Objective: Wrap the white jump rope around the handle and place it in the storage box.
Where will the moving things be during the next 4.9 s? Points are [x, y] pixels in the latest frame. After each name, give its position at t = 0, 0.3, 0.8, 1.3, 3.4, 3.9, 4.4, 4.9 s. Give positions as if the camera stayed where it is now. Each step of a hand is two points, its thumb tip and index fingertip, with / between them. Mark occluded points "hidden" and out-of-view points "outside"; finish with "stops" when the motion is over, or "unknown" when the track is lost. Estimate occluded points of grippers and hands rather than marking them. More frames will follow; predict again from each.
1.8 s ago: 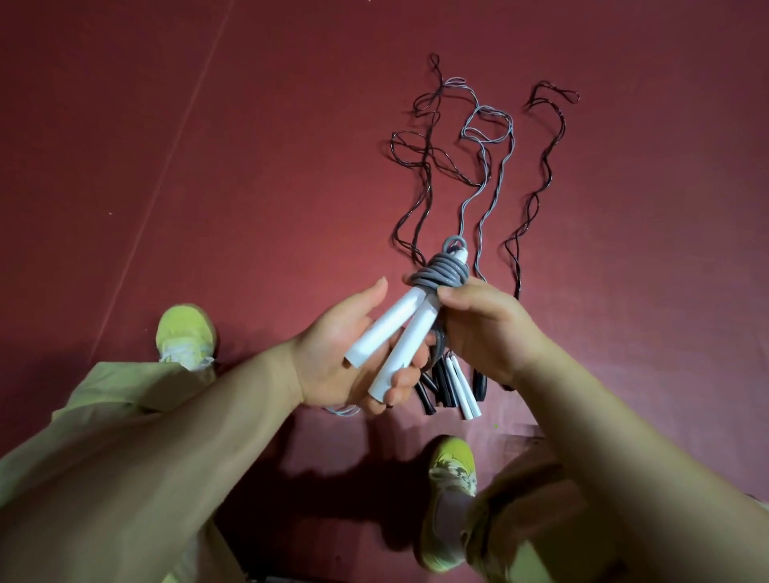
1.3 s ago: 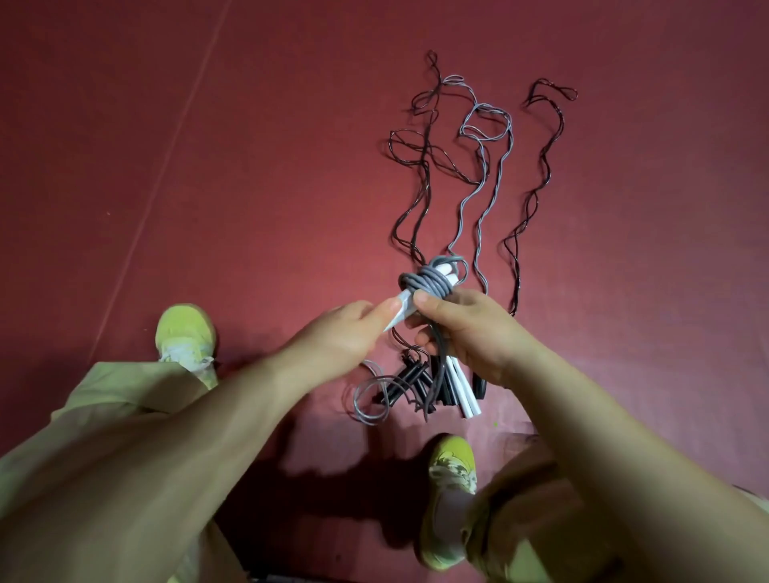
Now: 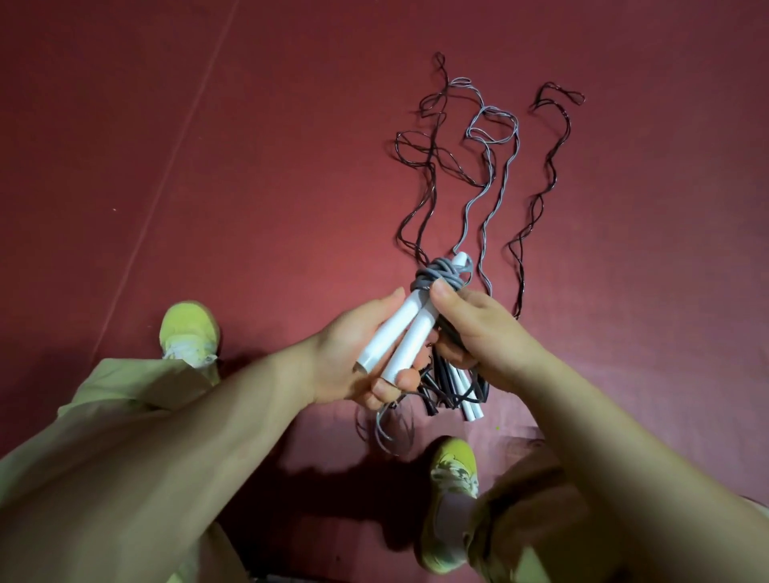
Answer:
left hand: [404, 291]/[420, 363] [412, 294]/[407, 358] [415, 314]/[377, 325] [430, 341]/[373, 319] unknown

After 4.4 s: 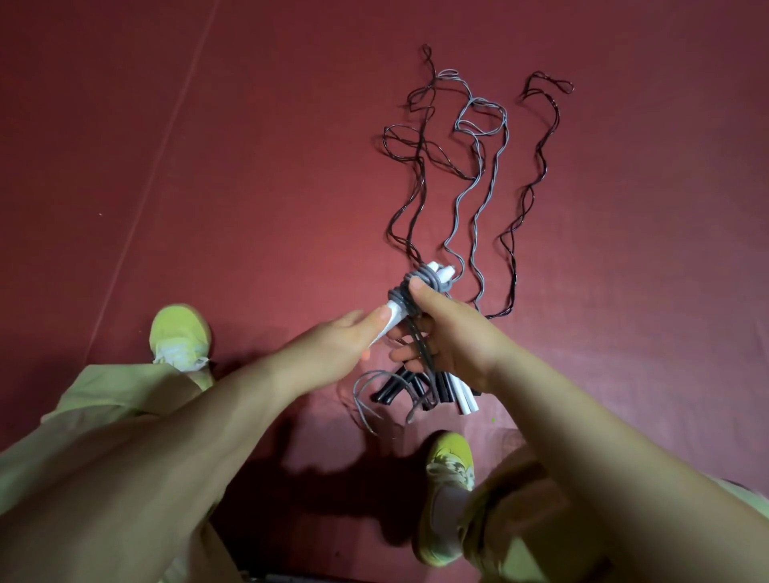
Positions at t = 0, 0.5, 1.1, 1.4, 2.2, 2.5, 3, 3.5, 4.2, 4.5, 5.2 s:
white-handled jump rope with gray cord: [406, 297] [404, 305] [421, 288] [410, 288] [450, 281] [468, 279] [432, 284] [410, 295] [429, 285] [437, 285] [405, 285]
left hand: [386, 303]/[382, 338] [401, 337]/[359, 331] [389, 290]/[412, 357] [381, 280]/[399, 345] [397, 280]/[431, 368] [392, 290]/[500, 388] [400, 284]/[439, 365] [405, 303]/[402, 352] [409, 309]/[429, 345] [391, 283]/[454, 376] [383, 286]/[399, 348]
right hand: [405, 280]/[382, 315] [395, 294]/[382, 324] [413, 272]/[412, 305] [411, 270]/[426, 303] [432, 262]/[452, 298] [483, 261]/[434, 264] [421, 266]/[405, 322] [404, 280]/[408, 325] [423, 286]/[426, 312] [446, 290]/[396, 333] [413, 278]/[417, 323]

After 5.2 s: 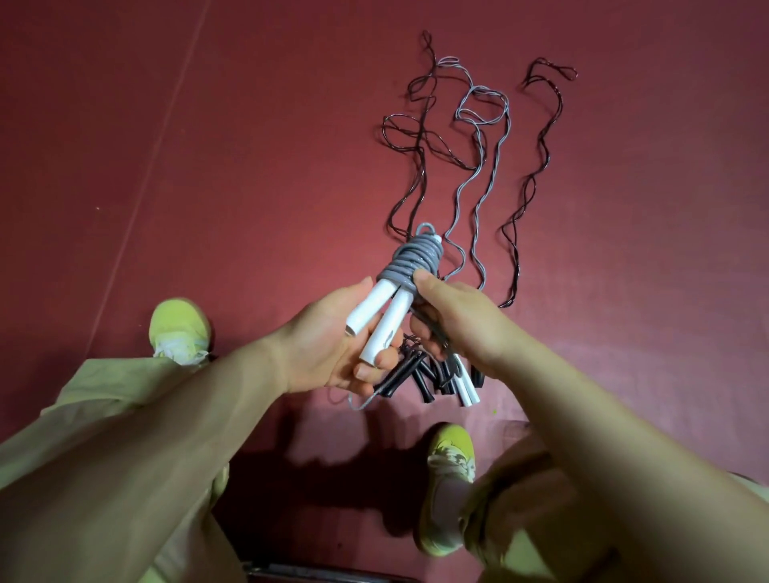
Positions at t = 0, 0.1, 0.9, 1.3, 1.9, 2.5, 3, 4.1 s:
white-handled jump rope with gray cord: [402, 276] [404, 280] [412, 289] [410, 290] [422, 273] [398, 279] [399, 282] [406, 279]
left hand: [380, 278]/[397, 340] [380, 282]/[398, 344] [393, 308]/[364, 331] [399, 319]/[362, 316] [387, 280]/[434, 349] [372, 277]/[393, 327] [377, 286]/[361, 324] [378, 274]/[412, 326]
right hand: [411, 269]/[415, 315] [411, 272]/[423, 321] [395, 278]/[394, 323] [395, 284]/[382, 313] [424, 286]/[397, 294] [402, 291]/[404, 320] [403, 280]/[405, 325] [410, 273]/[417, 313]

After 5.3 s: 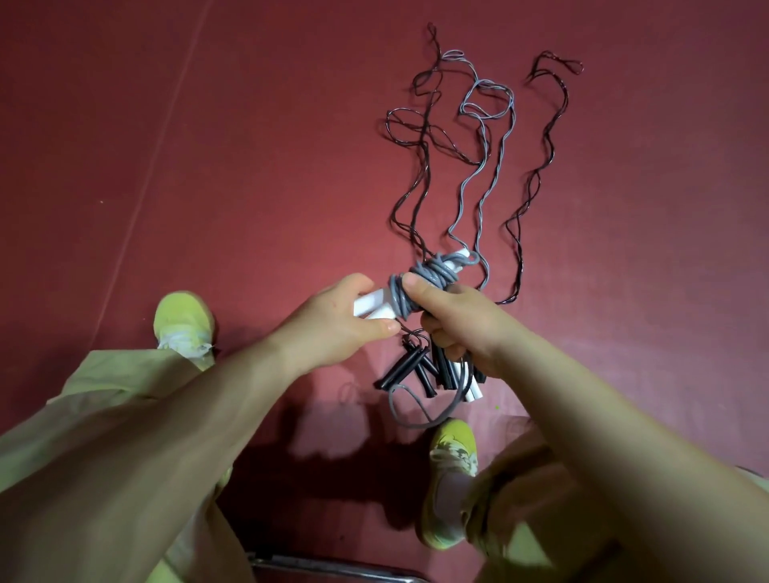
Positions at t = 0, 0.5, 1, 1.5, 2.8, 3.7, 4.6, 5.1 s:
white-handled jump rope with gray cord: [408, 291] [426, 273] [412, 281] [412, 291] [403, 307] [402, 302] [404, 316] [393, 291]
left hand: [397, 320]/[376, 301] [384, 264]/[440, 348] [391, 272]/[410, 337] [406, 300]/[377, 327] [391, 275]/[399, 354] [404, 308]/[377, 325] [397, 280]/[436, 382] [379, 266]/[403, 316]
right hand: [400, 275]/[424, 319] [422, 274]/[447, 296] [414, 257]/[425, 309] [408, 268]/[417, 314] [395, 278]/[428, 321] [411, 266]/[424, 307] [421, 300]/[450, 301] [406, 283]/[400, 289]

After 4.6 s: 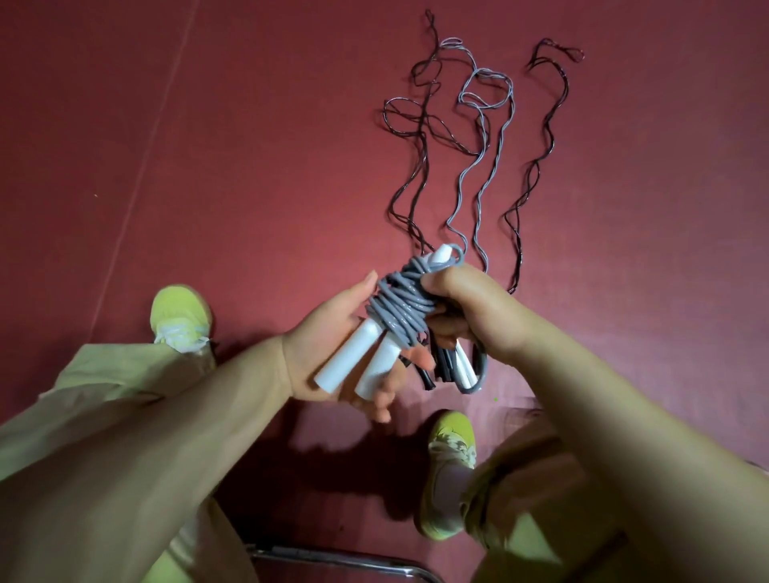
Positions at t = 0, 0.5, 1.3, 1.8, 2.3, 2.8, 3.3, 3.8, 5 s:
white-handled jump rope with gray cord: [400, 307] [390, 282] [382, 261] [377, 286] [370, 294] [378, 312] [375, 336] [371, 346] [378, 334]
left hand: [393, 270]/[433, 373] [375, 256]/[400, 307] [388, 258]/[384, 286] [403, 279]/[406, 251] [384, 266]/[399, 261] [400, 298]/[417, 255] [407, 333]/[428, 278] [403, 347]/[430, 291] [412, 328]/[407, 291]
right hand: [418, 290]/[447, 291] [403, 274]/[397, 280] [426, 267]/[419, 260] [432, 247]/[438, 230] [429, 240]/[428, 244] [420, 261]/[426, 268] [423, 292]/[438, 299] [420, 307]/[435, 311] [409, 280]/[410, 286]

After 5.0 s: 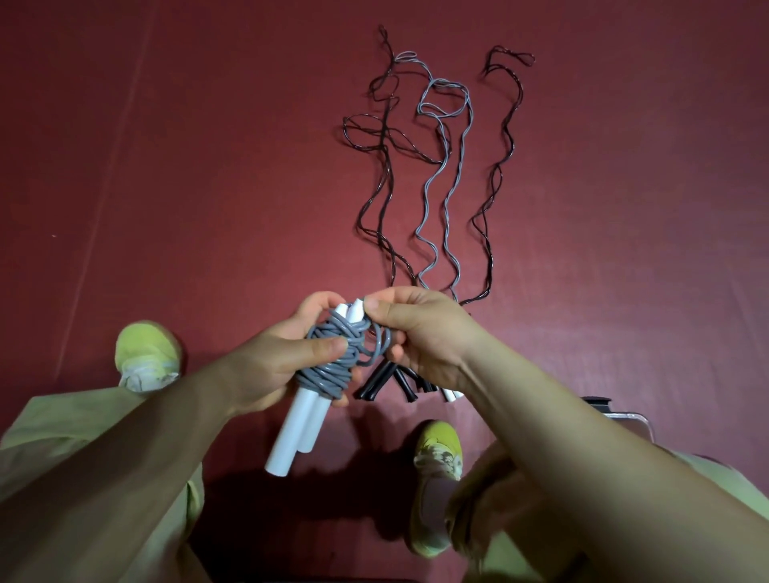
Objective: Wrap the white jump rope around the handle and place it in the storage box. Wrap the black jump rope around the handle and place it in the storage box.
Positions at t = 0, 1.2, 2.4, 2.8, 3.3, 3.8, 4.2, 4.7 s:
white-handled jump rope with gray cord: [327, 363] [322, 351] [316, 353] [340, 366] [482, 282] [660, 408] [595, 471] [597, 453]
left hand: [351, 358]/[357, 315] [350, 344]/[356, 291] [352, 344]/[359, 266] [369, 364]/[367, 280] [465, 241]/[469, 220] [637, 363]/[614, 336] [598, 411]/[585, 389] [557, 364]/[553, 354]
right hand: [358, 303]/[359, 310] [373, 298]/[360, 327] [357, 297]/[380, 303] [380, 282]/[396, 296] [550, 275]/[500, 294] [644, 392]/[613, 401] [591, 457]/[580, 470] [602, 401]/[601, 399]

